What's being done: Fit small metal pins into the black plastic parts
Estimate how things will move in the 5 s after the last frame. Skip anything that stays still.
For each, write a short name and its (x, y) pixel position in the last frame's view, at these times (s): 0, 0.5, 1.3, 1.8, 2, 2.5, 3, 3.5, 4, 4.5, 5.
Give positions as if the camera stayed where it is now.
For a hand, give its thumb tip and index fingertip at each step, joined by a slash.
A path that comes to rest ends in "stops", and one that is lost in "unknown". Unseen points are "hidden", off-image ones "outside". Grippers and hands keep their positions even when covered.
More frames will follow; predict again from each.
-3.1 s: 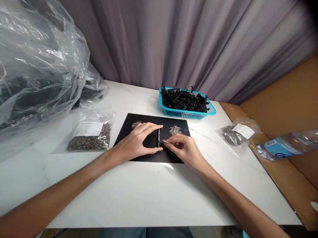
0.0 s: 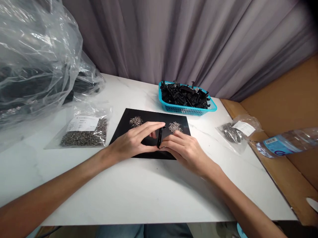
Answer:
black plastic part: (160, 138) (160, 139) (159, 137) (157, 135) (158, 135) (156, 136) (157, 133) (156, 131) (156, 134) (158, 136) (159, 139)
thin metal pin tool: hidden hidden (173, 138) (180, 132) (179, 134) (173, 138) (190, 120) (186, 135) (189, 134) (190, 133) (181, 137)
small metal pin: hidden hidden hidden hidden hidden hidden hidden hidden hidden (177, 131) (169, 133)
left hand: (159, 146)/(167, 125) (160, 147)/(166, 128) (161, 149)/(163, 127) (162, 150)/(160, 125) (161, 148)/(160, 125) (159, 145)/(159, 127) (161, 147)/(158, 127) (161, 145)/(157, 125) (161, 148)/(158, 127) (162, 151)/(160, 129) (162, 154)/(161, 131)
right hand: (165, 147)/(159, 150) (160, 147)/(162, 150) (164, 141)/(165, 146) (172, 134)/(172, 140) (170, 138)/(169, 143) (166, 141)/(164, 145) (194, 117)/(186, 123) (186, 135)/(182, 136) (182, 132)/(181, 135) (179, 131)/(179, 134) (169, 138)/(170, 136)

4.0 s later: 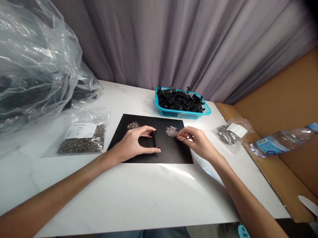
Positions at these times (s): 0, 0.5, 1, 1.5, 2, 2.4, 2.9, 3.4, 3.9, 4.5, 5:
black plastic part: (154, 139) (156, 141) (157, 144) (157, 145) (160, 148) stops
thin metal pin tool: (186, 138) (187, 137) (178, 141) (177, 140) (175, 139) (174, 143) (172, 146) (166, 149) (164, 150) (180, 141) (170, 140)
small metal pin: hidden (175, 135) (167, 138) (163, 140) (163, 139) (161, 140) hidden hidden hidden hidden hidden
left hand: (160, 153)/(156, 132) (160, 155)/(158, 134) (160, 158)/(159, 136) (161, 160)/(160, 137) (163, 163)/(162, 139) (164, 163)/(162, 138) (165, 161)/(163, 138) (164, 160)/(161, 138) (164, 161)/(162, 140) stops
right hand: (179, 136)/(179, 139) (176, 135)/(177, 138) (167, 143)/(168, 141) (167, 142)/(164, 142) (168, 139)/(166, 140) (166, 139)/(163, 141) (166, 140)/(162, 140) (165, 141)/(158, 139) (162, 143)/(156, 143) (183, 129)/(173, 141) (167, 139)/(167, 141)

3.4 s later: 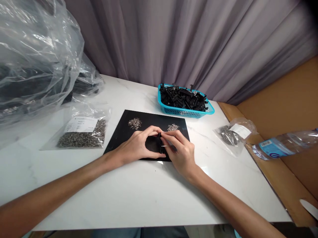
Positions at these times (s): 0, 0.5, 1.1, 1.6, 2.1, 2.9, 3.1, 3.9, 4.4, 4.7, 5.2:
black plastic part: (160, 143) (160, 145) (160, 145) (160, 146) (160, 146) (160, 146) (160, 146) (160, 142) (160, 141) (173, 111) (166, 82)
thin metal pin tool: (167, 146) (165, 148) (182, 139) (171, 137) (171, 137) (171, 137) (178, 133) (166, 141) (167, 139) (180, 111) hidden
left hand: (165, 158)/(163, 135) (165, 159)/(163, 137) (163, 160)/(162, 137) (163, 160)/(162, 139) (164, 160)/(163, 138) (164, 160)/(164, 139) (163, 160)/(163, 138) (163, 156)/(160, 132) (162, 155)/(160, 128) (153, 139)/(152, 122) (147, 137)/(148, 134)
right hand: (166, 139)/(159, 136) (163, 140)/(157, 140) (186, 127)/(175, 139) (169, 137)/(169, 138) (169, 136)/(168, 139) (168, 136)/(167, 140) (174, 133)/(173, 133) (160, 141)/(159, 148) (158, 141)/(162, 148) (171, 113)/(176, 120) (168, 83)/(170, 87)

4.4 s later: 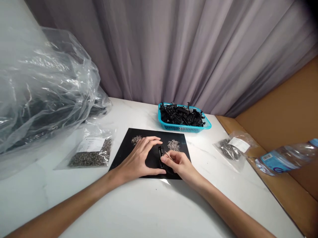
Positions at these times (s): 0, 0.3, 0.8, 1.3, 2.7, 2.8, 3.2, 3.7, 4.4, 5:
black plastic part: (162, 157) (173, 129) (166, 102) hidden hidden hidden hidden hidden hidden hidden
thin metal pin tool: (168, 155) (179, 128) hidden hidden hidden hidden hidden (162, 162) stops
large clear plastic bag of black parts: (47, 99) (47, 99) (47, 99) (47, 99) (47, 99) (47, 99) outside outside outside outside
left hand: (164, 171)/(162, 144) (155, 155)/(155, 139) (151, 154)/(151, 150) (148, 151)/(146, 151) (127, 128)/(127, 123) (123, 122)/(125, 120) (16, 69)/(12, 67) (78, 121)/(67, 132) (74, 118)/(75, 124) (81, 103)/(48, 102)
right hand: (160, 158)/(165, 164) (171, 130)/(176, 136) (168, 103)/(170, 105) (169, 132)/(173, 140) (163, 159)/(162, 162) (163, 159)/(162, 162) (161, 161)/(160, 164) stops

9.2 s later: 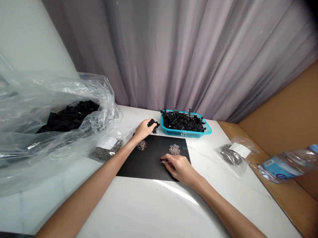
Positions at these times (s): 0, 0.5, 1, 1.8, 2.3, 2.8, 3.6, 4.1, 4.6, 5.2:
left hand: (156, 123)/(155, 123) (161, 129)/(159, 126) (158, 123)/(159, 123) (157, 133)/(154, 126) (110, 119)/(104, 123) unknown

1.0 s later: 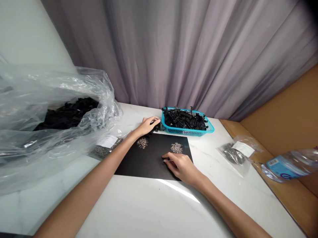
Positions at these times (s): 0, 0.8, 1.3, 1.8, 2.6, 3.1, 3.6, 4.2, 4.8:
handful of black plastic parts: hidden hidden hidden hidden hidden hidden hidden (76, 109) (54, 97)
left hand: (159, 121)/(160, 121) (158, 131)/(155, 124) (109, 116)/(103, 120) unknown

